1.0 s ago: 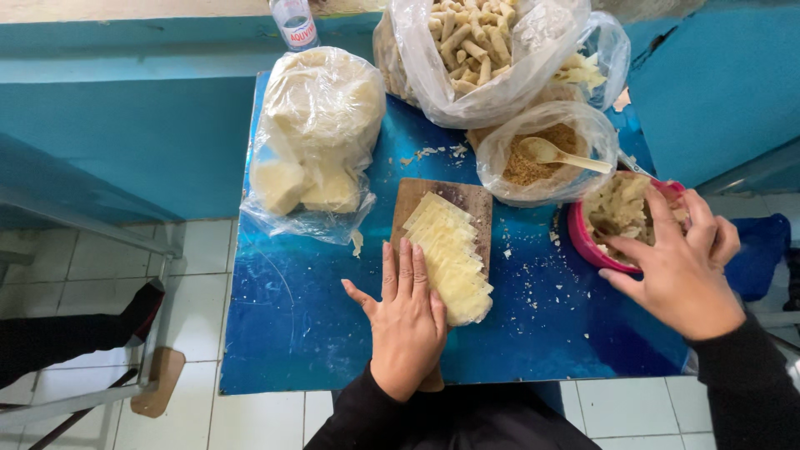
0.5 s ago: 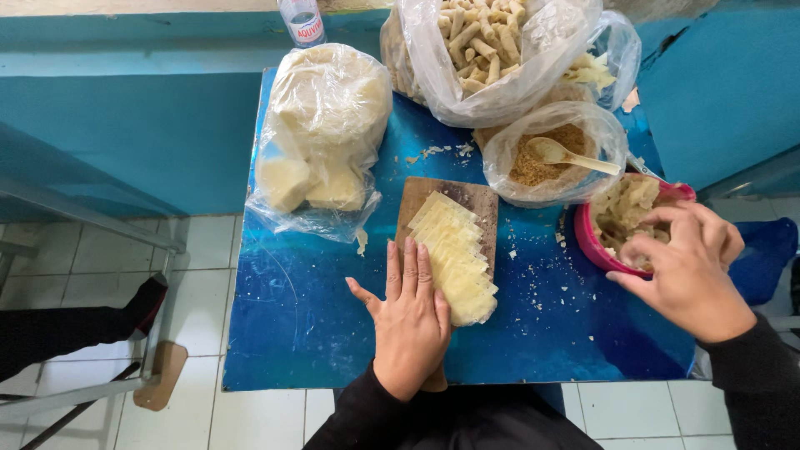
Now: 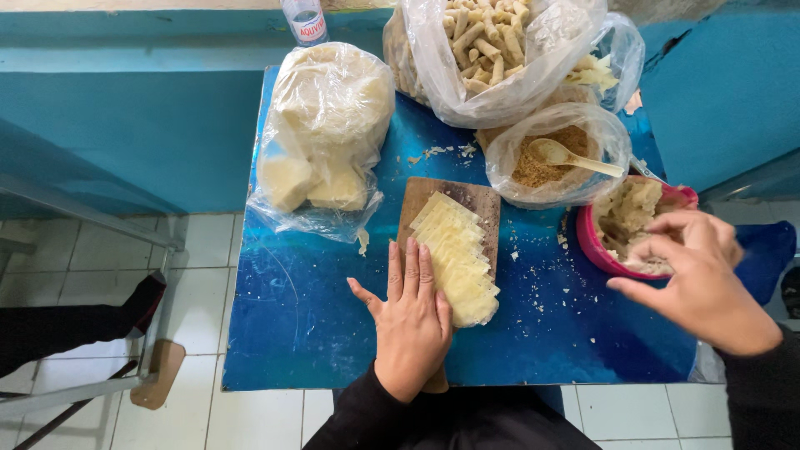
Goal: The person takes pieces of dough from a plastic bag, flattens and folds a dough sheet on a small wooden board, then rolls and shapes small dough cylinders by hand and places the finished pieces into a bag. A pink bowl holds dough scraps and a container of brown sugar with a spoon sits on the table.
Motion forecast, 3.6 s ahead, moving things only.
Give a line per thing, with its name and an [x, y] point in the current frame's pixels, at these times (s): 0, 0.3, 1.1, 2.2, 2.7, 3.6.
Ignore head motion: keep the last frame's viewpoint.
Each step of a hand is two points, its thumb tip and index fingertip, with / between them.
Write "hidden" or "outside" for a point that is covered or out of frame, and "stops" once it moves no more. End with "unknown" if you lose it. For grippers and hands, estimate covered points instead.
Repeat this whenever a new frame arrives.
right hand: [612, 286]/[631, 264] [538, 296]/[499, 273] [480, 215]/[429, 221] [537, 310]/[472, 300] [501, 266]/[441, 268] [476, 220]/[439, 196]

